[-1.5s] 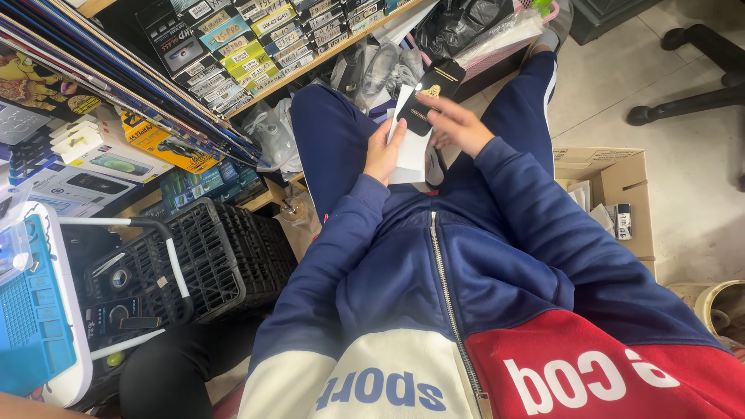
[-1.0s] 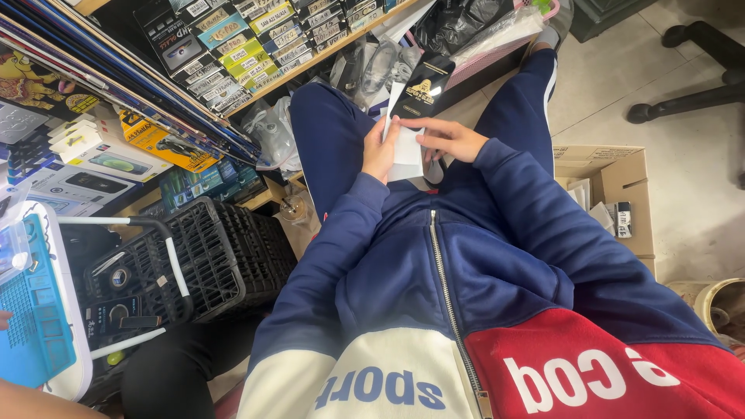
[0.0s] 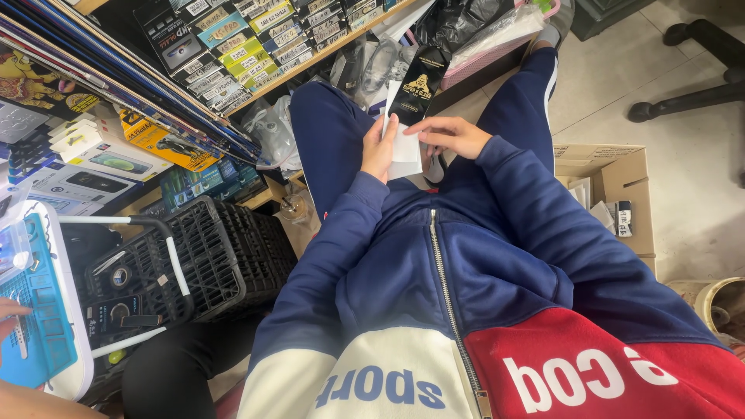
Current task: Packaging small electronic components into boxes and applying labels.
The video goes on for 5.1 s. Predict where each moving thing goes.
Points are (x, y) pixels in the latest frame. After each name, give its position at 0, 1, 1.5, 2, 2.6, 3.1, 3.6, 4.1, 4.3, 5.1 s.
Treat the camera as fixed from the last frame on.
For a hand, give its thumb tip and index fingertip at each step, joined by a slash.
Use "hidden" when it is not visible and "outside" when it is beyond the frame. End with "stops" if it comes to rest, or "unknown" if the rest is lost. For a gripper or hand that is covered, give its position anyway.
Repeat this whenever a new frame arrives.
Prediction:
black screen protector with gold logo: (419, 86) (434, 99) (438, 100) (439, 102) (438, 102) (432, 98) (422, 92) (429, 95) (438, 102) (442, 107)
white protective sleeve: (403, 140) (411, 144) (413, 145) (414, 146) (414, 146) (410, 143) (405, 143) (408, 142) (414, 145) (416, 146)
left hand: (395, 116)/(402, 123) (412, 119)/(415, 116) (414, 120)/(417, 118) (412, 124)/(420, 123) (410, 122)/(417, 124) (409, 116)/(411, 113) (399, 118)/(400, 112) (403, 119)/(411, 121) (410, 124)/(419, 125) (413, 125)/(420, 127)
right hand: (420, 136)/(405, 135) (430, 108)/(426, 87) (421, 122)/(415, 99) (451, 91)/(466, 59) (451, 89)/(466, 59) (427, 115)/(419, 98) (418, 134)/(406, 115) (445, 92)/(444, 69) (452, 90)/(465, 59) (444, 100)/(442, 71)

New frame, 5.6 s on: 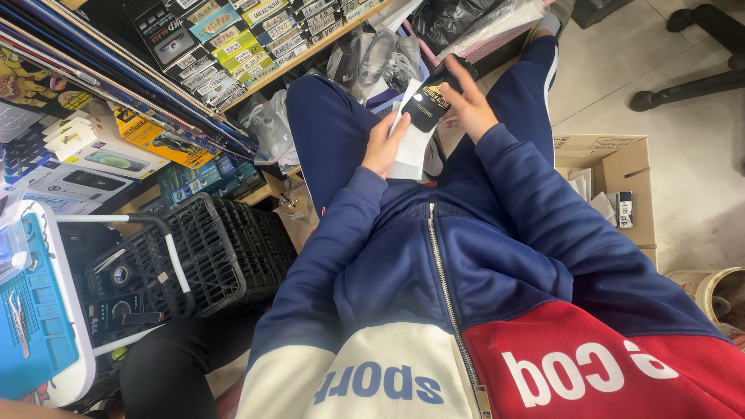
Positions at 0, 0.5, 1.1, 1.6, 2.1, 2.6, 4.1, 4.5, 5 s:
black screen protector with gold logo: (436, 95) (432, 91) (419, 80) (425, 85) (430, 89) (436, 92) (443, 89) (447, 91) (454, 72)
left hand: (412, 113)/(415, 108) (408, 111)/(409, 106) (393, 110)/(401, 117) (399, 111)/(408, 109) (406, 113)/(409, 109) (408, 115)/(415, 113) (412, 113)/(423, 115) (407, 117)/(415, 128) (412, 118)/(418, 131)
right hand: (441, 85)/(448, 55) (425, 103)/(418, 84) (419, 126)/(401, 118) (444, 85)/(446, 61) (421, 113)/(410, 104) (420, 120)/(404, 103) (453, 79)/(445, 79) (459, 74)/(461, 87) (473, 65)/(463, 61)

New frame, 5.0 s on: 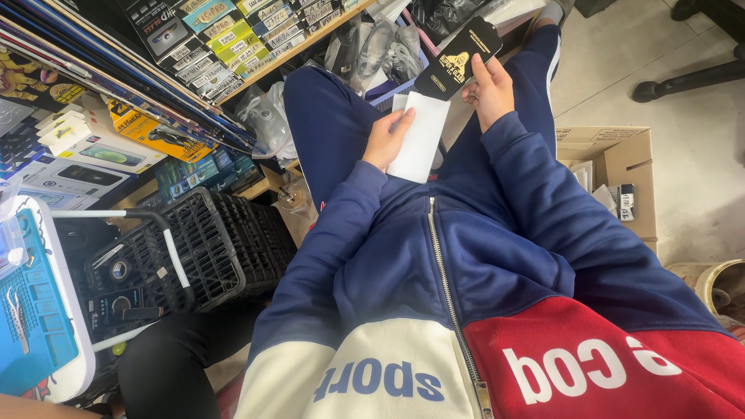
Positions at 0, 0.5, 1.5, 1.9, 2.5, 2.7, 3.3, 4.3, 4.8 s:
black screen protector with gold logo: (456, 64) (440, 86) hidden hidden hidden hidden hidden (442, 76) (467, 57)
white protective sleeve: (419, 137) (419, 139) (407, 138) (408, 139) (408, 135) (408, 132) (415, 128) (420, 123) (408, 117)
translucent white sleeve: (399, 102) (401, 102) (636, 94) (594, 212) (570, 190) (565, 185) hidden hidden hidden
left hand: (413, 111)/(419, 125) (413, 110)/(422, 121) (407, 120)/(418, 115) (409, 118)/(418, 112) (404, 120)/(418, 108) (406, 119)/(414, 99) (415, 112)/(415, 111) (416, 107)/(416, 120) (403, 101)/(407, 110)
right hand: (476, 56)/(465, 53) (451, 78)/(460, 48) (677, 94)/(677, 96) (608, 203)/(612, 200) (584, 190)/(597, 180) (580, 129)/(583, 121) (435, 80)/(432, 94) (457, 63)/(454, 68) (489, 45)/(479, 56)

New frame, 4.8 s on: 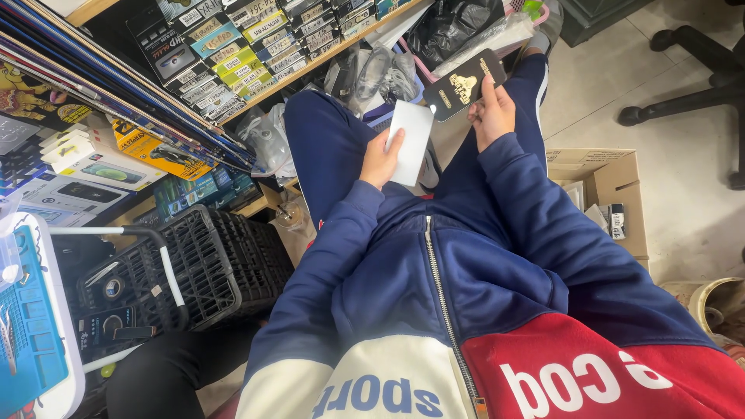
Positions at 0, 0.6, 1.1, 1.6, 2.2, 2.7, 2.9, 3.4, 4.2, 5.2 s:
black screen protector with gold logo: (463, 86) (430, 106) (432, 106) (429, 104) (424, 103) (413, 93) (417, 98) (427, 102) (432, 107) (414, 101)
left hand: (403, 127)/(407, 134) (407, 132)/(413, 133) (408, 132)/(414, 132) (405, 130)/(412, 129) (403, 129)/(409, 127) (394, 126)/(395, 125) (396, 126)/(403, 126) (403, 130)/(409, 126) (407, 132)/(413, 131) (394, 128)/(397, 129)
right hand: (485, 76)/(475, 85) (437, 103)/(431, 81) (445, 94)/(450, 66) (439, 94)/(443, 69) (444, 93)/(454, 67) (414, 132)/(402, 131) (437, 99)/(429, 85) (413, 136)/(397, 122) (427, 112)/(416, 92) (413, 132)/(400, 118)

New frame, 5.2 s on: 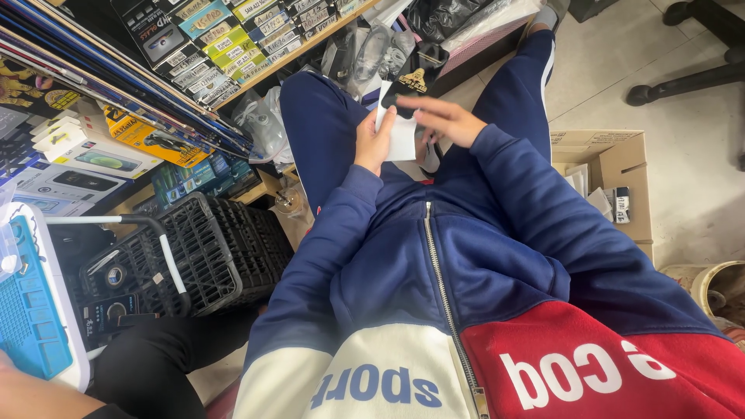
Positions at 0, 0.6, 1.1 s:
black screen protector with gold logo: (414, 80) (429, 87) (429, 87)
left hand: (394, 110)/(397, 110) (405, 113)/(411, 117) (404, 112)/(412, 110)
right hand: (413, 114)/(400, 99) (447, 74)/(458, 42) (431, 85)/(423, 64)

